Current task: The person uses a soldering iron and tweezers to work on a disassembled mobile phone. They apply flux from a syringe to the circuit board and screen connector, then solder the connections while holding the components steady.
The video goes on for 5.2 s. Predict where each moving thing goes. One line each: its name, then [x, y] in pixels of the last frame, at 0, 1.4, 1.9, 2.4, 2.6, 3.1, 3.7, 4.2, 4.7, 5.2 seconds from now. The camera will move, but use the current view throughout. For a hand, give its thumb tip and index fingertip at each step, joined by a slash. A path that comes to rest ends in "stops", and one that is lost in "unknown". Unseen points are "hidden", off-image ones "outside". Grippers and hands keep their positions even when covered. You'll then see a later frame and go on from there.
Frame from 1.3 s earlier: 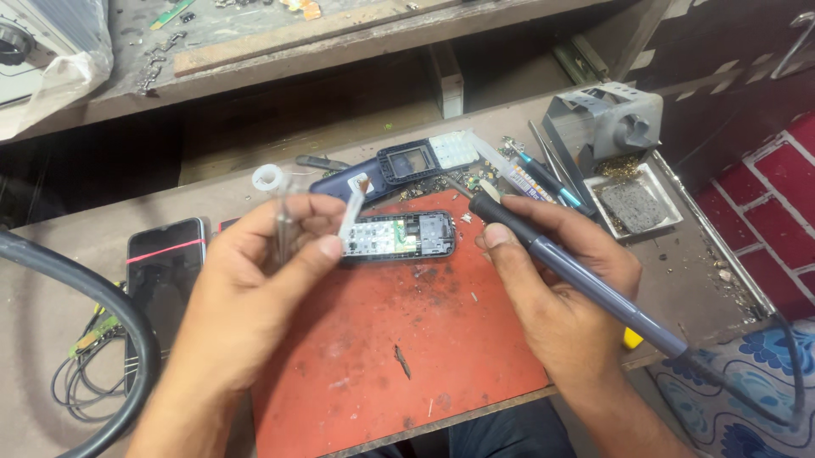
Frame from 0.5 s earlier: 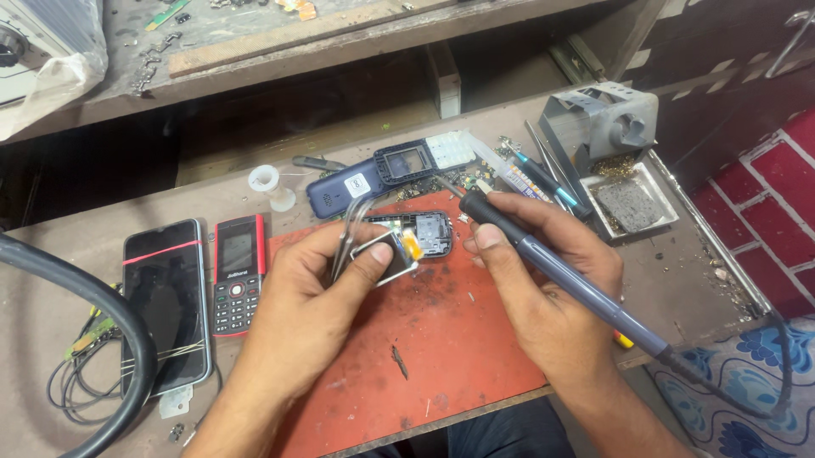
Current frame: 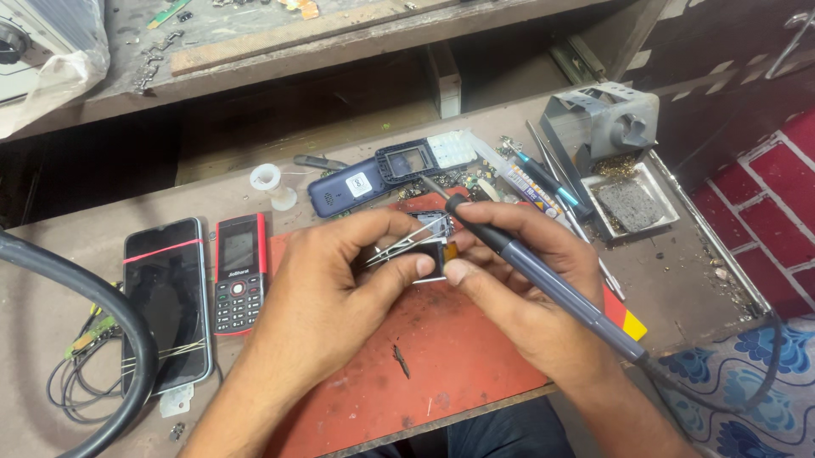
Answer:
blue-grey soldering iron: [540, 275] [581, 264] [569, 270] [595, 264] [598, 263] [612, 257] [636, 262] [628, 265] [644, 291] [655, 290]
metal tweezers: [407, 240] hidden [407, 209] [387, 208] [397, 216] [382, 191] [465, 213] [463, 222] [455, 219] [449, 256]
small LCD screen with orange ribbon: [422, 262] [469, 219] [455, 230] [418, 236] [430, 248] [406, 226] [473, 255] [465, 248] stops
opened phone body with circuit board: [427, 228] [337, 191] [346, 198] stops
left hand: [424, 262]/[424, 236] [359, 210]/[309, 185] [427, 225]/[428, 205] [394, 224]/[408, 204] [403, 236]/[412, 221] [384, 209]/[382, 205] [466, 225]/[471, 218] [474, 260]/[463, 217] [435, 236]/[453, 198] [439, 272]/[447, 248]
right hand: [455, 269]/[461, 212] [501, 238]/[520, 185] [482, 246]/[503, 193] [533, 217]/[537, 179] [537, 215]/[541, 176] [560, 205]/[559, 163] [575, 206]/[583, 167] [567, 210]/[576, 169] [568, 243]/[554, 217] [562, 262]/[554, 234]

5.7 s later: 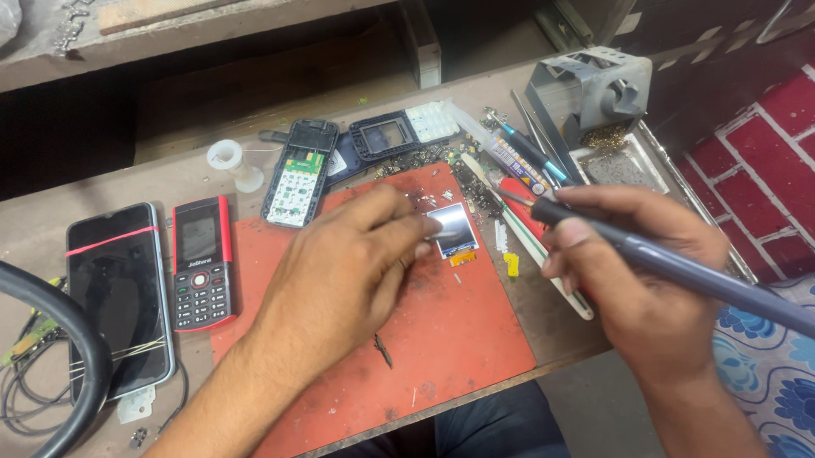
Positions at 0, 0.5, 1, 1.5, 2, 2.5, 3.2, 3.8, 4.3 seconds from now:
blue-grey soldering iron: [669, 263] [746, 212] [766, 227] [805, 245] [804, 240] [792, 235] [771, 227] [767, 223] [766, 223]
metal tweezers: [418, 210] [405, 181] [399, 187] [393, 194] [386, 203] [386, 203] [386, 203] hidden hidden
flux syringe with blue label: [498, 149] [498, 149] [543, 166] [547, 137] [448, 127] [362, 155] [392, 144] [433, 161] [436, 165]
left hand: [420, 254]/[433, 231] [393, 197]/[396, 186] [500, 155]/[524, 146] [504, 110]/[528, 95] [371, 130]/[384, 108] [306, 187]/[358, 123] [381, 189]/[355, 27] [436, 198]/[359, 90] [439, 201]/[374, 86]
right hand: [568, 225]/[564, 197] [665, 161]/[647, 148] [685, 166]/[667, 148] [746, 172]/[727, 153] [749, 169]/[731, 154] [739, 160]/[721, 146] [714, 167]/[697, 149] [707, 162]/[691, 145] [707, 162]/[690, 144]

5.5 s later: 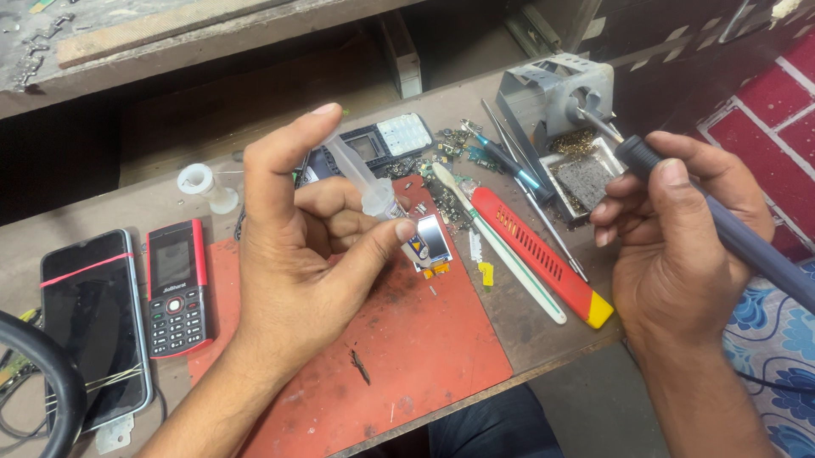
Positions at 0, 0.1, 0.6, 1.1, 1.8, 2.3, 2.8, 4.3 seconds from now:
blue-grey soldering iron: [728, 229] [729, 230] [730, 230] [730, 229] [731, 230] [733, 231] [734, 232] [757, 238]
flux syringe with blue label: [377, 196] [376, 196] [374, 198] [386, 192] [378, 193] [389, 192] [388, 194] [460, 113]
left hand: [401, 225]/[328, 123] [400, 225]/[326, 118] [398, 225]/[323, 112] [406, 224]/[337, 114] [401, 223]/[329, 114] [410, 222]/[340, 118] [410, 222]/[338, 110] [477, 105]/[408, 37]
right hand: [674, 170]/[652, 153] [674, 170]/[652, 153] [675, 169]/[654, 155] [674, 170]/[654, 152] [675, 170]/[655, 156] [677, 169]/[656, 156] [677, 171]/[657, 157] [703, 169]/[682, 153]

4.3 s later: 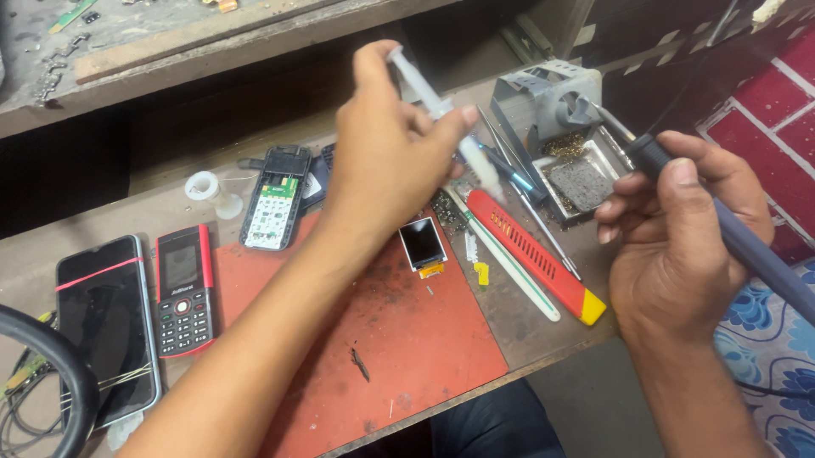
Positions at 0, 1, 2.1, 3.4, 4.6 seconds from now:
blue-grey soldering iron: [735, 233] [732, 235] [727, 235] [706, 183] [749, 243]
flux syringe with blue label: [447, 120] [462, 142] stops
left hand: [463, 111]/[396, 48] [423, 282]/[439, 278] [462, 149]/[456, 147] [477, 149]/[542, 86] [470, 140]/[541, 65]
right hand: [681, 168]/[662, 152] [680, 172]/[661, 156] [668, 176]/[653, 154] [598, 133]/[600, 127] [674, 181]/[658, 154]

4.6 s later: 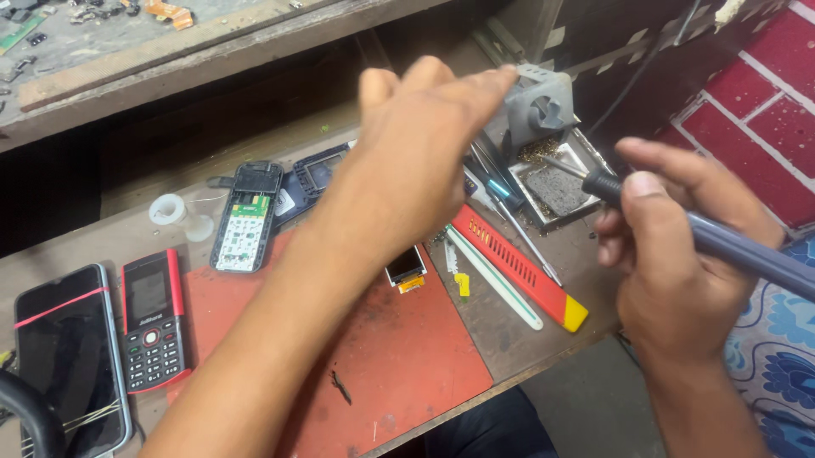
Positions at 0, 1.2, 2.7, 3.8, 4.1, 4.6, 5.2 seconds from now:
blue-grey soldering iron: [719, 242] [642, 255] [592, 311] [571, 318] stops
metal tweezers: hidden [357, 258] [346, 282] stops
left hand: [440, 146]/[506, 69] [338, 282]/[358, 246] [362, 291]/[369, 274] stops
right hand: [643, 181]/[627, 154] [541, 225]/[540, 198] [485, 286]/[491, 254] [460, 300]/[465, 282] stops

